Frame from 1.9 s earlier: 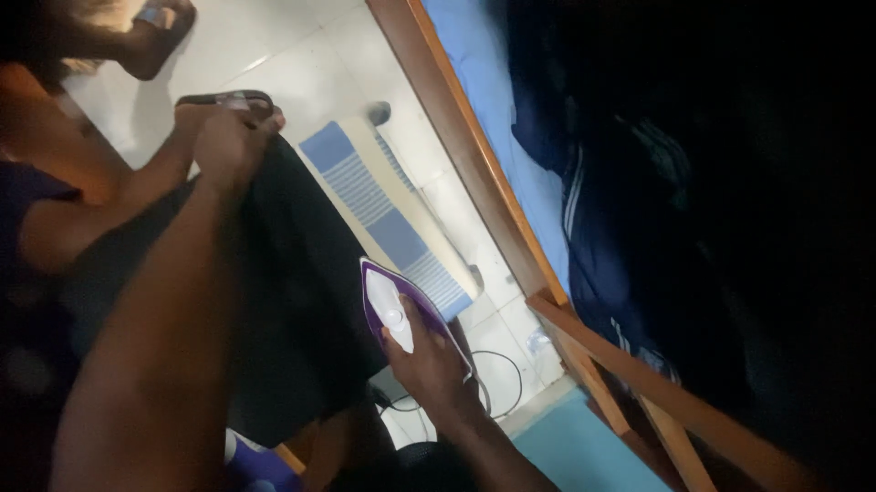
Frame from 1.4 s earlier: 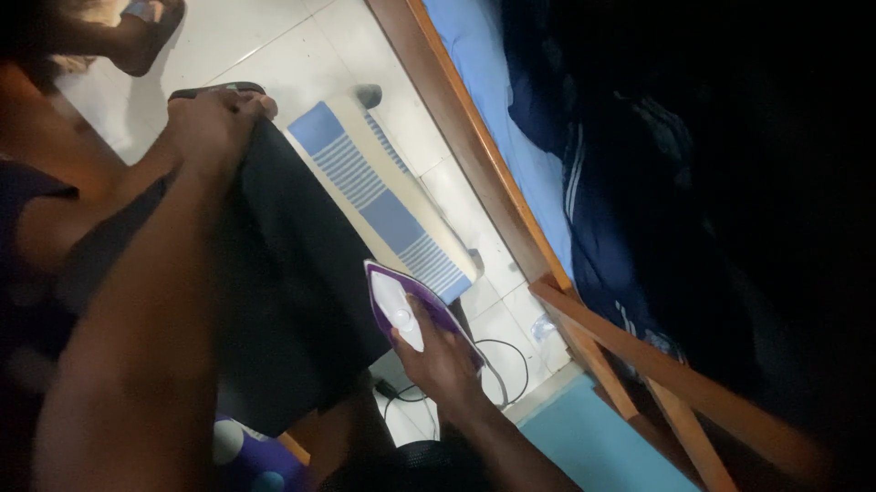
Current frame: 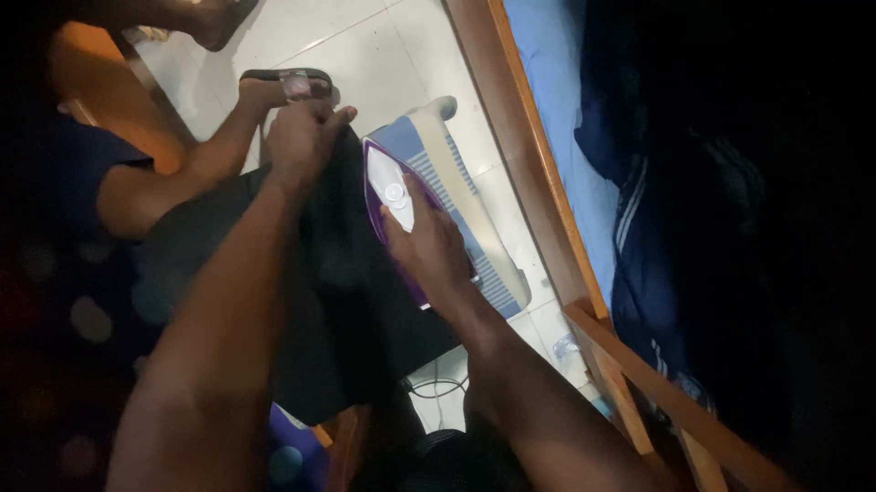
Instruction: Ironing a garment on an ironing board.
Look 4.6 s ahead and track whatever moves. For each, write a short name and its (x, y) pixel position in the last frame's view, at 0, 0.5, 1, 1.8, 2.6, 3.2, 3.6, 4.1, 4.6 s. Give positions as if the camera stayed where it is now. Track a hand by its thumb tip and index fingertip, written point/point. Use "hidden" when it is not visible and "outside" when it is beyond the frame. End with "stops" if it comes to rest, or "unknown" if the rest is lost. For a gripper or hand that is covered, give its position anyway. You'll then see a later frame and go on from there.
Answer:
purple and white iron: (411, 216) (443, 295) (466, 348) (429, 364) (286, 355) (245, 325) (287, 397) (259, 318) (259, 344)
black garment: (312, 280) (299, 275) (298, 269) (277, 329) (268, 316) (288, 290) (273, 312) (274, 290) (262, 302)
left hand: (353, 113)/(336, 124) (348, 111)/(326, 120) (334, 97)/(326, 100) (277, 414)/(280, 405) (304, 397)/(302, 394) (318, 386)/(319, 380) (277, 408)/(294, 406) (210, 297)/(216, 294) (187, 296)/(186, 292)
right hand: (384, 215)/(408, 178) (417, 303)/(439, 265) (441, 361)/(461, 319) (418, 388)/(423, 337) (251, 383)/(246, 333) (203, 346)/(199, 298) (247, 428)/(249, 376) (223, 326)/(236, 280) (219, 366)/(231, 316)

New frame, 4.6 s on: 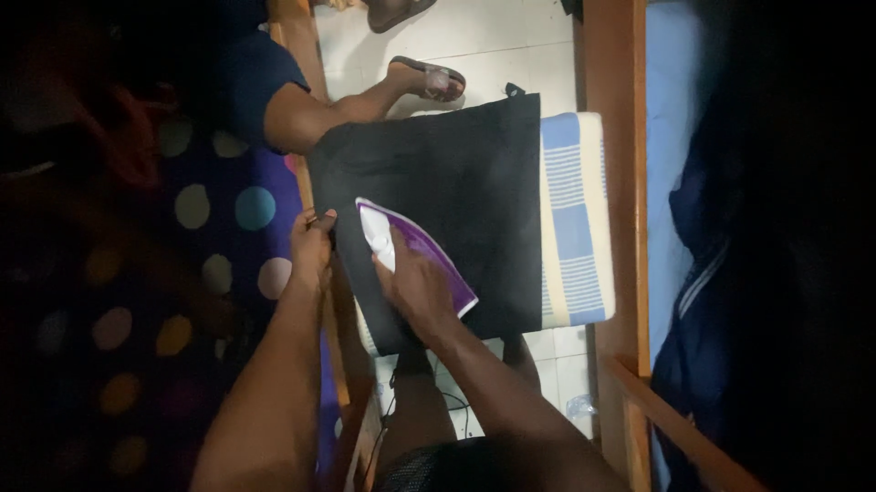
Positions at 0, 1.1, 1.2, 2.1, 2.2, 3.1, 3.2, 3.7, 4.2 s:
purple and white iron: (411, 260) (419, 291) (433, 309) (488, 214) (492, 202) (482, 229) (483, 208) (486, 281) (484, 225)
left hand: (332, 210)/(327, 209) (365, 341)/(366, 335) (375, 353)/(370, 347) (370, 287)/(350, 277) (368, 282)/(355, 279) (340, 263)/(335, 262) (339, 260)/(329, 258) (378, 334)/(369, 339) (368, 335)/(361, 333)
right hand: (377, 264)/(394, 228) (385, 301)/(389, 265) (402, 321)/(406, 283) (488, 195)/(510, 167) (491, 180)/(512, 155) (481, 211)/(504, 181) (482, 185)/(503, 158) (480, 278)/(499, 248) (485, 210)/(506, 182)

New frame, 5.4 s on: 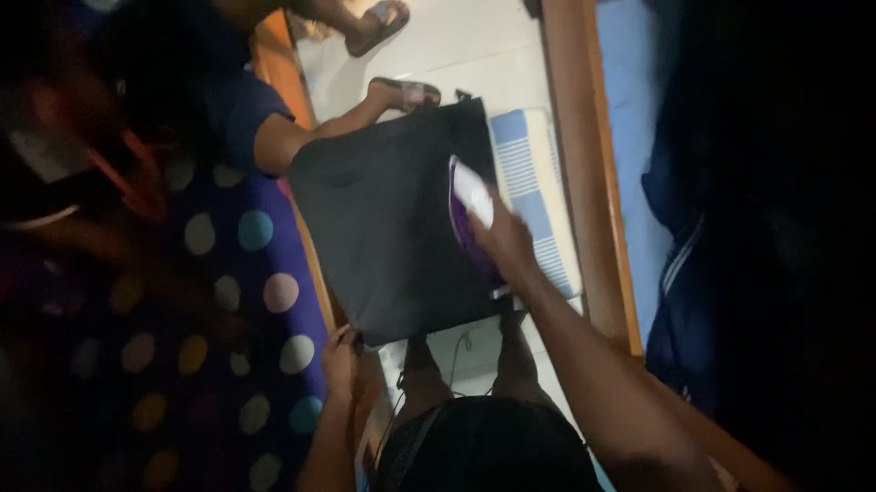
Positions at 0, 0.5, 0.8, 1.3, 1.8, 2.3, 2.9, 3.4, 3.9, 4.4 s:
purple and white iron: (479, 224) (531, 238) (558, 183) (551, 202) (546, 198) stops
black garment: (400, 223) (399, 229) (399, 223) (397, 218) (401, 214) (404, 216) (409, 221) (403, 237) (413, 256) (423, 258)
left hand: (350, 328)/(352, 325) (359, 329)/(359, 326) (361, 327)/(363, 322) (362, 319)/(357, 315) (362, 316)/(364, 314) (360, 316)/(363, 312) (376, 310)/(378, 312) (347, 290)/(328, 286) (341, 299)/(327, 274) (373, 339)/(375, 324)
right hand: (474, 210)/(494, 187) (516, 226)/(544, 215) (535, 204)/(565, 191) (532, 225)/(552, 201) (538, 223)/(554, 197) (497, 268)/(511, 261) (494, 257)/(505, 254) (481, 226)/(478, 216) (500, 239)/(492, 232) (510, 296)/(502, 293)

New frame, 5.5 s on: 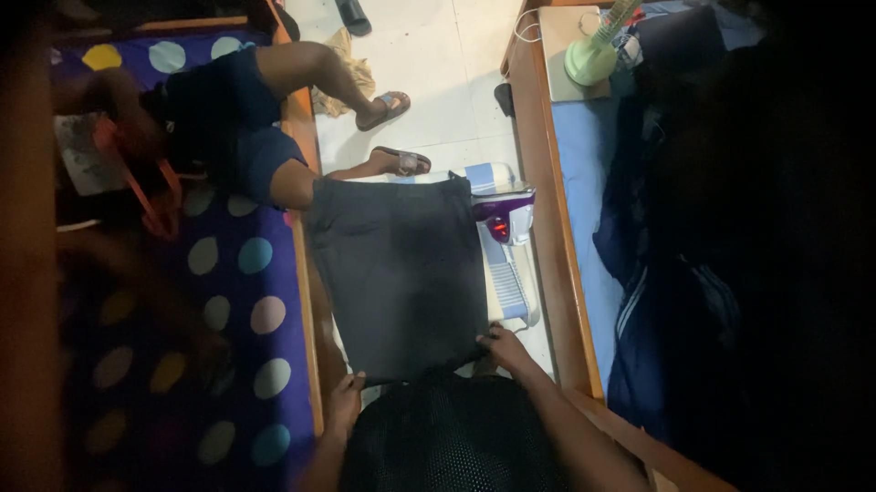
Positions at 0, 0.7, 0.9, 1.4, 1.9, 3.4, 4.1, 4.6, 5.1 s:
purple and white iron: (504, 215) (504, 215) (504, 215) (505, 218) (559, 246) (570, 303) (531, 298) (478, 279) (451, 284)
black garment: (398, 276) (398, 270) (394, 271) (392, 275) (387, 275) (410, 271) (419, 282) (422, 270) (423, 267)
left hand: (362, 372)/(364, 376) (346, 353)/(345, 350) (343, 349)/(344, 346) (347, 309)/(330, 299) (441, 221)/(462, 204) (413, 194)/(395, 178) (361, 212)/(342, 208) (350, 199)/(337, 198) (346, 230)/(335, 230)
right hand: (477, 338)/(476, 338) (486, 352)/(487, 349) (502, 321)/(509, 317) (494, 251)/(513, 242) (549, 289)/(562, 284) (567, 356)/(579, 349) (541, 355)/(558, 344) (484, 332)/(500, 327) (461, 336)/(479, 322)

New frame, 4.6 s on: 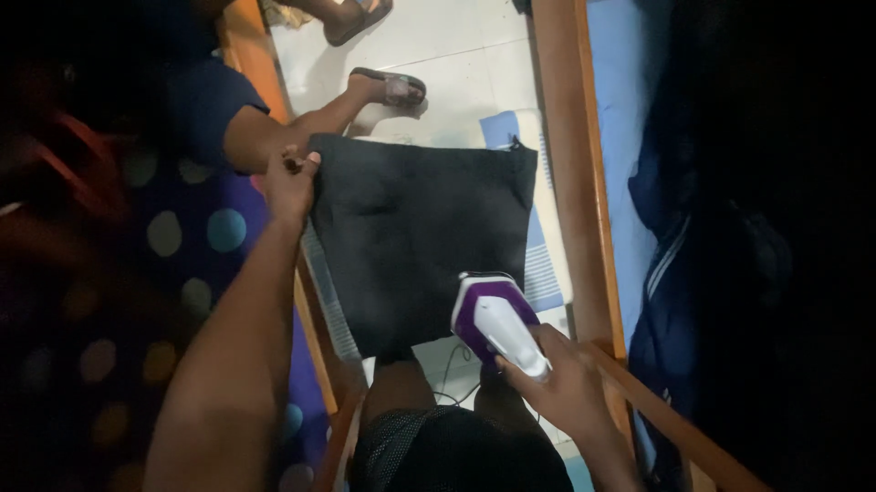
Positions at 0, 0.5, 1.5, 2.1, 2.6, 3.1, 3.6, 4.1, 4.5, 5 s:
purple and white iron: (497, 321) (474, 320) (372, 303) (364, 284) (366, 271) (360, 256) (374, 295) (370, 251) (380, 299) (379, 274)
black garment: (418, 239) (418, 232) (421, 223) (426, 224) (432, 234) (432, 234) (432, 234) (438, 225) (435, 230) (431, 228)
left hand: (315, 154)/(297, 151) (317, 195)/(303, 194) (292, 180)/(287, 167) (298, 178)/(292, 172) (244, 189)/(244, 185) (398, 379)/(381, 368) (385, 376)/(370, 350) (380, 353)/(384, 359) (376, 358)/(383, 366) (372, 361)/(377, 362)
right hand: (502, 359)/(519, 342) (474, 362)/(493, 332) (348, 327)/(366, 316) (328, 295)/(348, 286) (323, 274)/(346, 264) (315, 262)/(341, 254) (331, 310)/(350, 305) (324, 265)/(341, 257) (338, 319)/(353, 308) (339, 290)/(358, 278)

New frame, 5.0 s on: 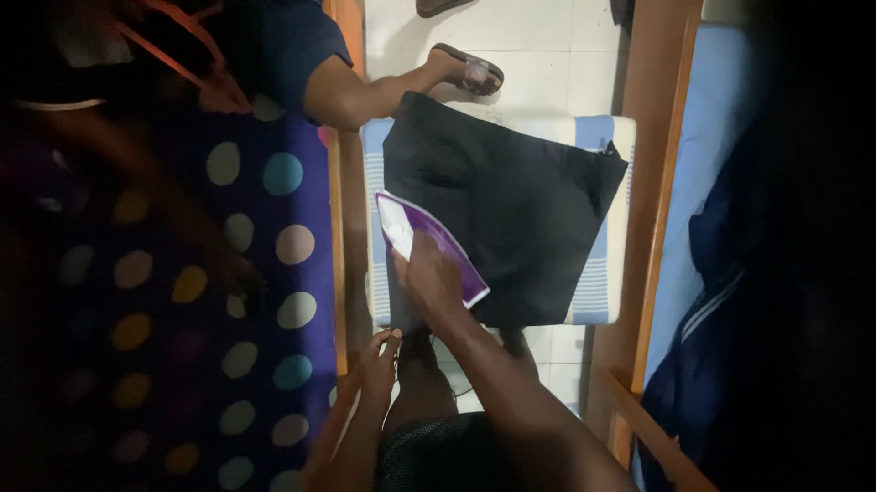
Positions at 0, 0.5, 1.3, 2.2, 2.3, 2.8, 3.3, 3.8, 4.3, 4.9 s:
purple and white iron: (426, 250) (423, 240) (433, 225) (443, 266) (444, 257) (445, 228) (450, 206) (453, 187) (453, 174) (446, 228)
black garment: (497, 217) (501, 219) (512, 215) (505, 222) (505, 222) (505, 222) (505, 222) (505, 222) (505, 222) (500, 237)
left hand: (397, 333)/(400, 336) (395, 331)/(399, 335) (403, 324)/(407, 324) (358, 316)/(361, 311) (373, 300)/(368, 295) (384, 313)/(380, 302) (386, 316)/(381, 307) (387, 316)/(381, 306) (388, 320)/(381, 310) (387, 163)/(385, 166)
right hand: (397, 256)/(415, 249) (391, 236)/(408, 234) (403, 216)/(421, 216) (418, 265)/(430, 254) (424, 253)/(443, 242) (428, 216)/(447, 216) (435, 190)/(459, 185) (439, 166)/(462, 167) (442, 150)/(466, 152) (423, 221)/(440, 221)

